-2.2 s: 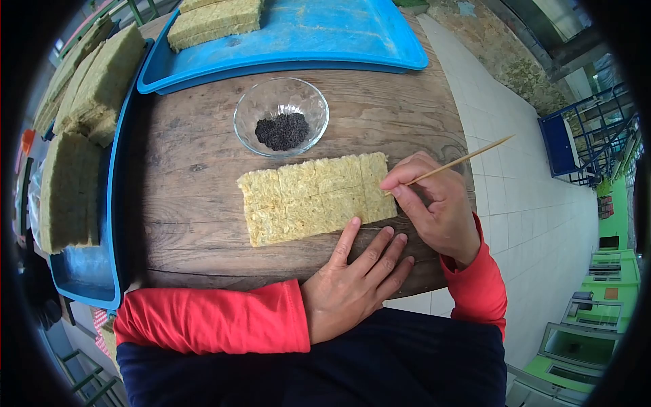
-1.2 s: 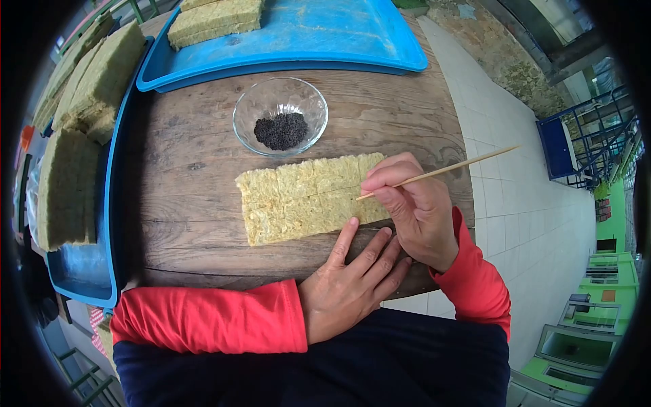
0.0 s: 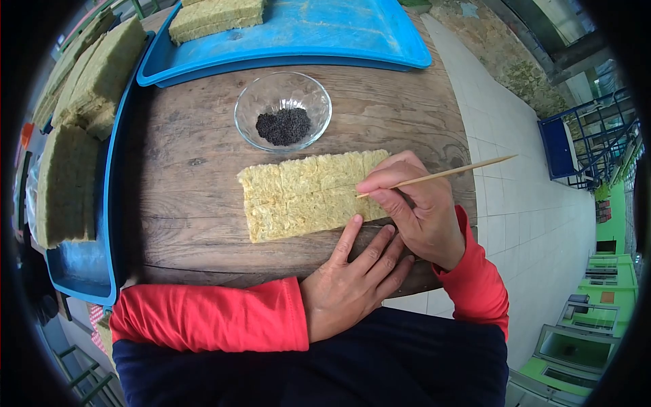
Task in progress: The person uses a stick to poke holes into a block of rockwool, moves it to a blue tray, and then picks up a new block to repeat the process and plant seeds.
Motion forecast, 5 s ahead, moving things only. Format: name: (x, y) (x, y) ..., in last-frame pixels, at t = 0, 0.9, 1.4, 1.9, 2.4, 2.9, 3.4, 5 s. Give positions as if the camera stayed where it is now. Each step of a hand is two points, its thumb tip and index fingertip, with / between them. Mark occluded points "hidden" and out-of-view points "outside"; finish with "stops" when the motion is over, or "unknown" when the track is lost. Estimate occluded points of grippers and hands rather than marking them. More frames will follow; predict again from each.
thin wooden skewer: (436, 176) (457, 170) (441, 172) (438, 176) (438, 179) (435, 183) (434, 184) (438, 192)
right hand: (373, 193)/(365, 188) (383, 186)/(376, 181) (375, 189)/(370, 183) (371, 193)/(363, 186) (371, 195)/(362, 190) (370, 195)/(362, 193) (369, 196)/(360, 195) (363, 209)/(360, 208)

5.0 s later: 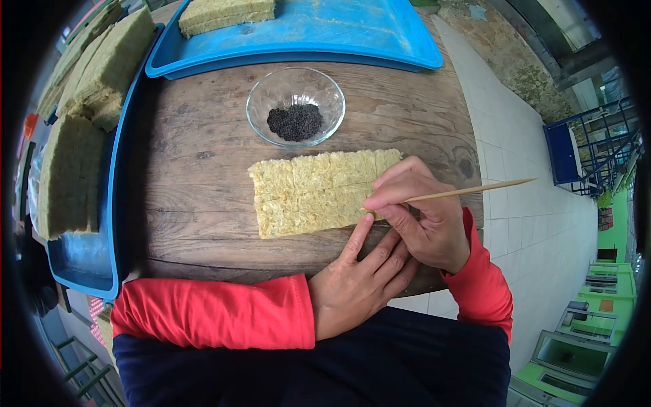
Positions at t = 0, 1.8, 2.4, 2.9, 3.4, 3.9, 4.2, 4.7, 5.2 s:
thin wooden skewer: (450, 193) hidden (451, 180) (448, 181) (448, 182) (448, 183) (448, 183) (449, 186) (448, 180)

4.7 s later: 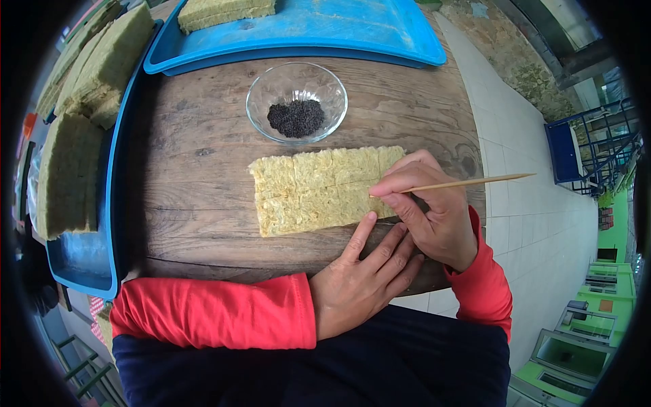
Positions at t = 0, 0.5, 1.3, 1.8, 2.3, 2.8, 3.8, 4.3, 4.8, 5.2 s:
thin wooden skewer: (453, 184) (452, 178) (450, 169) (451, 168) (450, 171) (448, 188) (444, 195) (443, 199) (443, 200) (436, 164)

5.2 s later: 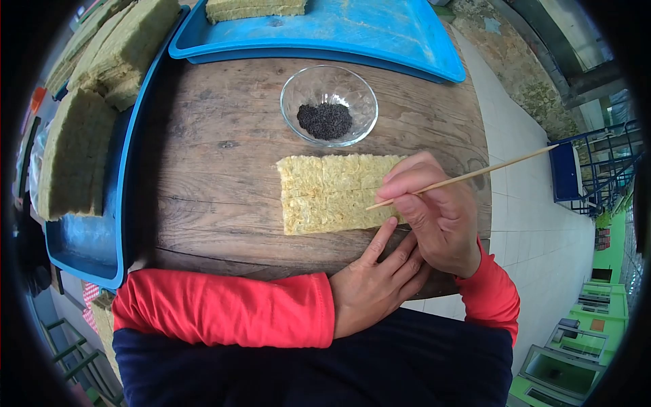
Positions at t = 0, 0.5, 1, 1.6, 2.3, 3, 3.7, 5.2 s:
thin wooden skewer: (462, 177) (442, 165) (441, 183) (438, 196) (438, 194) (439, 193) (448, 188) (431, 203)
right hand: (393, 198)/(385, 189) (374, 191)/(367, 185) (369, 199)/(361, 196) (364, 201)/(358, 201) unknown

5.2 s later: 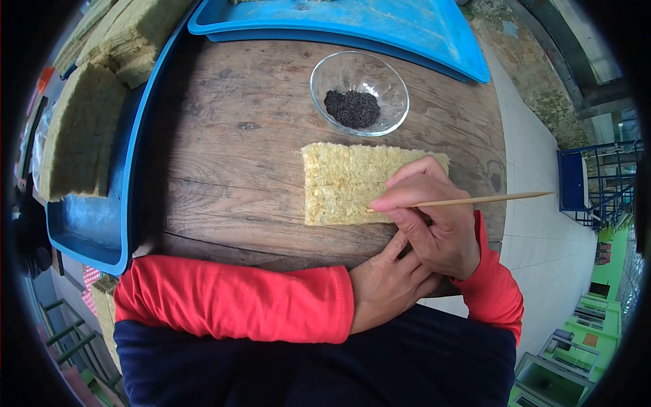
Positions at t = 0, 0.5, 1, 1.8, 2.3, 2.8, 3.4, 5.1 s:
thin wooden skewer: (460, 201) (462, 199) (474, 178) (463, 194) (463, 180) (475, 133) (436, 152) (426, 194)
right hand: (383, 215)/(376, 205) (382, 213)/(377, 207) (390, 201)/(385, 191) (377, 210)/(373, 207) (384, 201)/(378, 200) (421, 155)/(401, 151) (347, 185)/(337, 177) (335, 215)/(322, 211)

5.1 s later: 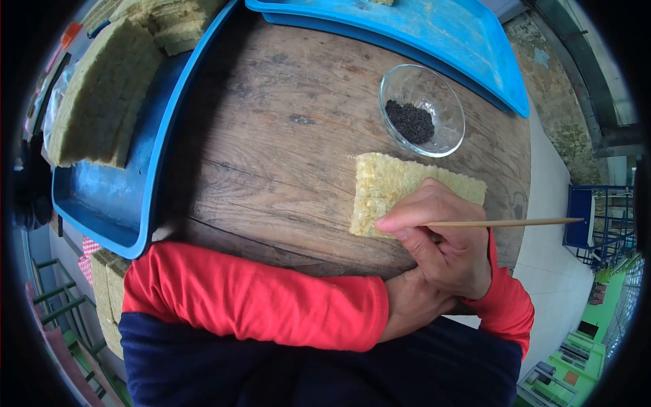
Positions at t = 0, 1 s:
thin wooden skewer: (480, 224) (493, 219)
right hand: (390, 230)/(383, 225) (403, 222)/(399, 218)

